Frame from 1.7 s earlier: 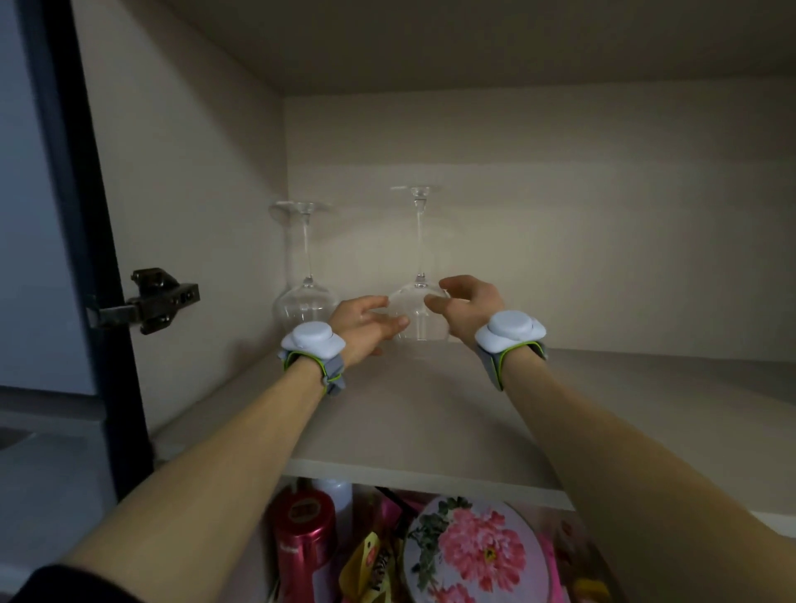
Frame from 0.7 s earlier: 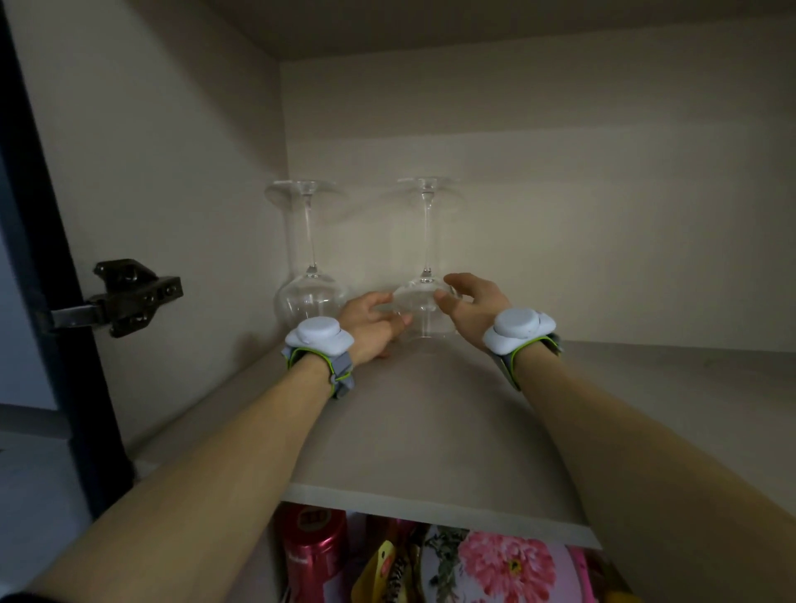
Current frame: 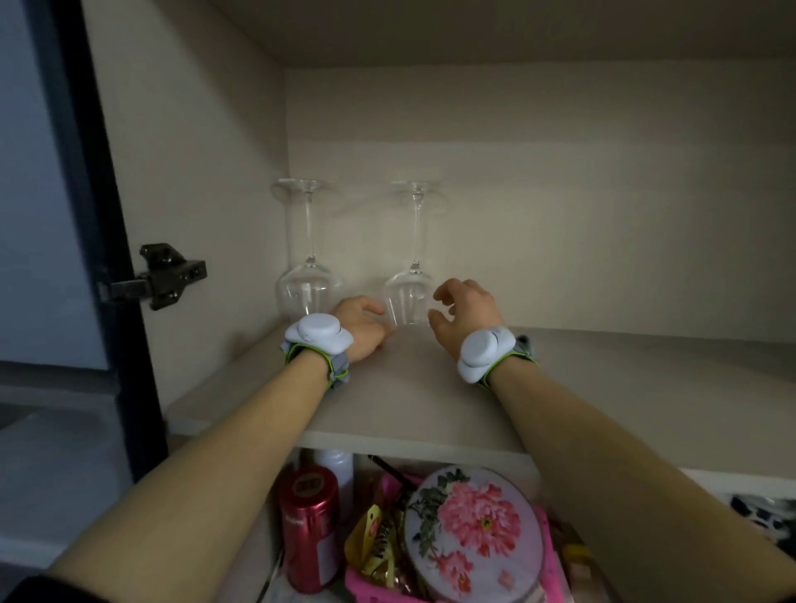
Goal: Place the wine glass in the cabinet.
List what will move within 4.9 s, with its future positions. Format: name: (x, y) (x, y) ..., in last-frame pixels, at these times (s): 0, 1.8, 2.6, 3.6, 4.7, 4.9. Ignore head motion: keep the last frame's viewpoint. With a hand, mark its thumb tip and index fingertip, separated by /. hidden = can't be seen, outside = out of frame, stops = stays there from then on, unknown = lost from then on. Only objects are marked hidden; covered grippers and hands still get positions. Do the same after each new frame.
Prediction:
right hand: (429, 311)/(435, 298) outside unknown

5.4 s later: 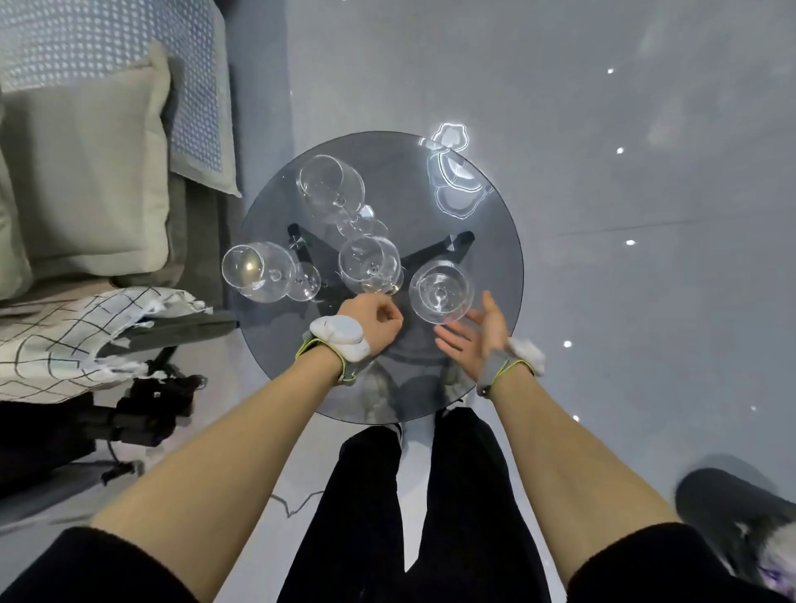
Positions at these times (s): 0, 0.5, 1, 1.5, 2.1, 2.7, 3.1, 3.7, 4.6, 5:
clear wine glass: (372, 265) (372, 265) (372, 265) (375, 267) (313, 330) (217, 481) outside outside outside outside
clear wine glass: (440, 292) (437, 289) (444, 281) (446, 274) (402, 310) (308, 413) (184, 589) outside outside outside
left hand: (394, 317)/(399, 321) (379, 323)/(385, 325) (348, 287)/(359, 292) (343, 242)/(380, 255) (263, 309)/(318, 316) (140, 494)/(214, 469) outside outside outside outside
right hand: (479, 294)/(450, 310) (467, 266)/(431, 276) (466, 258)/(433, 269) (466, 249)/(433, 264) (419, 286)/(387, 298) (297, 401)/(290, 407) outside/(160, 600) outside outside outside

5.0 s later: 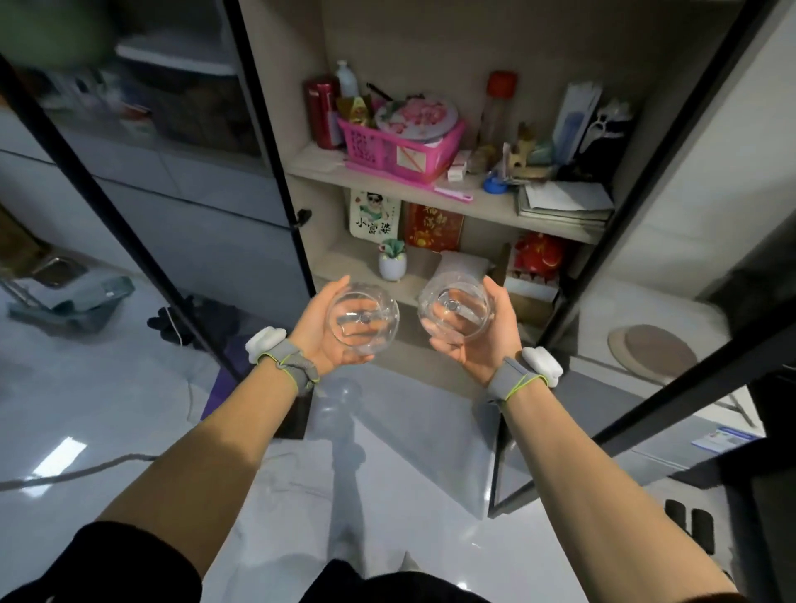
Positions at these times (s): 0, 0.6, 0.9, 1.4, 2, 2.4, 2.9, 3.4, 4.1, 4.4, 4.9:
clear wine glass: (363, 318) (319, 149) (295, 67) outside outside outside outside outside outside stops
clear wine glass: (455, 307) (416, 134) (398, 55) outside outside outside outside outside outside outside outside
left hand: (352, 277)/(379, 305) (304, 102)/(338, 141) (276, 9)/(313, 50) outside outside outside outside outside outside outside outside
right hand: (477, 280)/(438, 290) (444, 98)/(402, 118) (425, 7)/(386, 25) outside outside outside outside outside outside outside outside

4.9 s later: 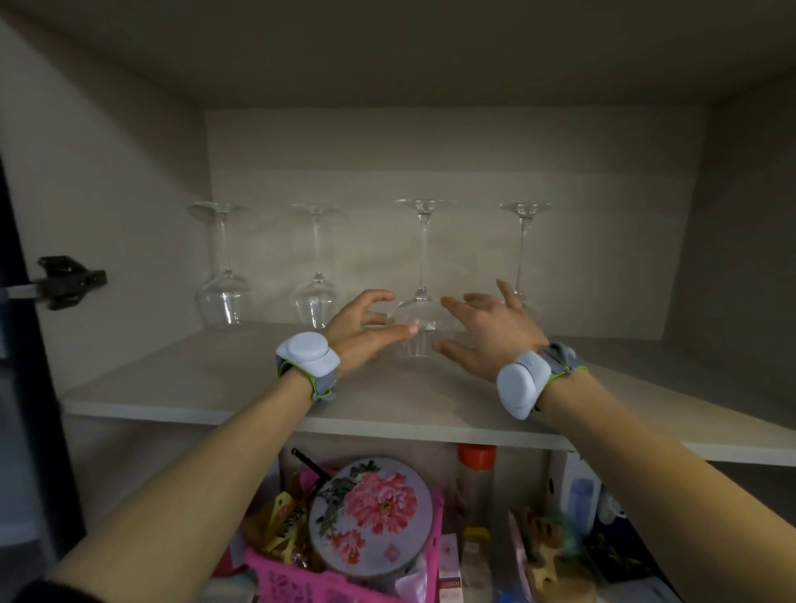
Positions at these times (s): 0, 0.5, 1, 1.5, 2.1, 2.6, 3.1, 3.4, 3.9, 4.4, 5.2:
clear wine glass: (422, 295) (414, 273) (418, 280) stops
clear wine glass: (519, 286) (519, 286) (519, 286) (519, 286) (519, 286) (519, 286) (519, 303) (518, 299) (514, 285) (524, 288) (522, 287)
left hand: (418, 327)/(401, 295) (408, 304)/(399, 280) (410, 308)/(401, 283) (407, 310)/(397, 287) (408, 312)/(398, 286) (418, 331)/(420, 321) (496, 344)/(481, 321) (508, 338)/(482, 315) (505, 318)/(481, 298) (516, 319)/(491, 301) (505, 320)/(480, 301)
right hand: (435, 340)/(443, 294) (424, 309)/(439, 282) (435, 297)/(439, 287) (432, 296)/(435, 284) (433, 301)/(435, 290) (447, 308)/(456, 280) (518, 313)/(522, 293) (515, 318)/(532, 303) (509, 302)/(525, 288) (520, 303)/(534, 292) (522, 302)/(542, 285)

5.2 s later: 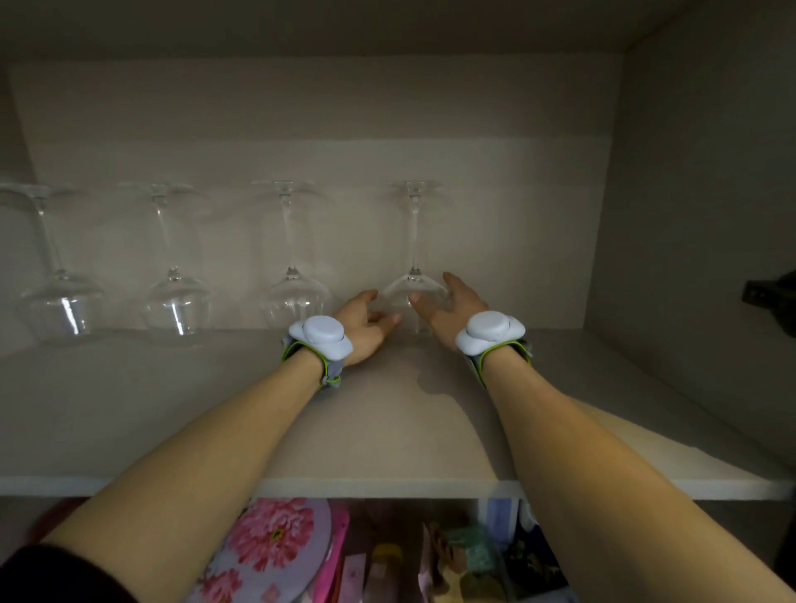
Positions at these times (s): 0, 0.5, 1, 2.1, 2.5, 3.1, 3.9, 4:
left hand: (398, 316)/(377, 293) (381, 362)/(381, 348) (352, 517)/(354, 531) unknown
right hand: (412, 294)/(445, 271) (431, 354)/(447, 333) (403, 495)/(432, 463) unknown

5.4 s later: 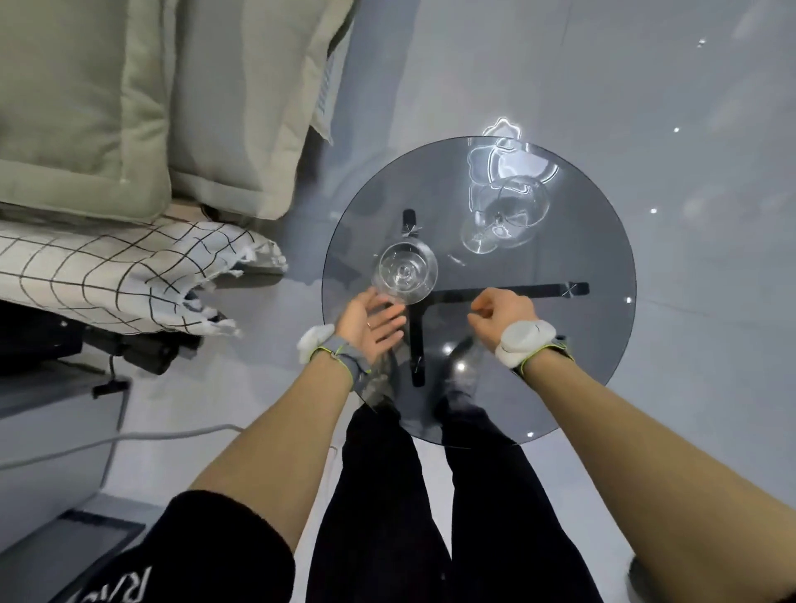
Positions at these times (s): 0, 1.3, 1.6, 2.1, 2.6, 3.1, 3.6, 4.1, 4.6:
clear wine glass: (405, 271) (399, 277) (364, 295) (285, 419) outside outside outside outside outside
clear wine glass: (510, 213) (500, 233) (482, 264) (418, 379) (341, 507) outside outside outside outside
left hand: (379, 290)/(394, 301) (370, 252)/(409, 261) (329, 270)/(376, 280) (228, 402)/(297, 398) outside outside outside outside outside
right hand: (475, 316)/(473, 308) (531, 209)/(493, 219) (525, 237)/(471, 249) (445, 361)/(403, 368) (326, 508)/(315, 510) outside outside outside outside

